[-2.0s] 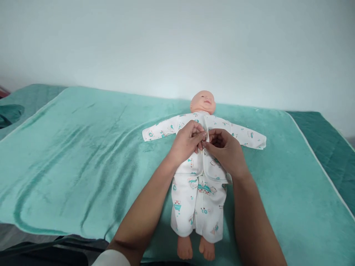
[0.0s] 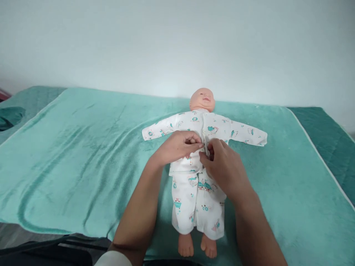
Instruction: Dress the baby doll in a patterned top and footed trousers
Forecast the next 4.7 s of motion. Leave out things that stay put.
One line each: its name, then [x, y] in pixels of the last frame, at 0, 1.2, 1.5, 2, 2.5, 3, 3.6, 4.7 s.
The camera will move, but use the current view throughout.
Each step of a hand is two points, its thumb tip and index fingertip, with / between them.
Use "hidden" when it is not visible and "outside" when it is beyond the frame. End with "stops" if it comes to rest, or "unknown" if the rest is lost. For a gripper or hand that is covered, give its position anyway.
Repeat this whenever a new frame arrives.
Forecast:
left hand: [203, 146]/[201, 149] [205, 145]/[199, 146] [205, 145]/[199, 148] [206, 151]/[201, 149] [200, 150]/[201, 150] [198, 150]/[201, 142] [202, 154]/[202, 155] [203, 126]/[209, 115]
right hand: [204, 153]/[210, 155] [203, 142]/[205, 158] [208, 138]/[206, 148] [209, 137]/[207, 148] [210, 137]/[207, 148] [203, 143]/[204, 144] [204, 143]/[202, 145] [206, 138]/[205, 122]

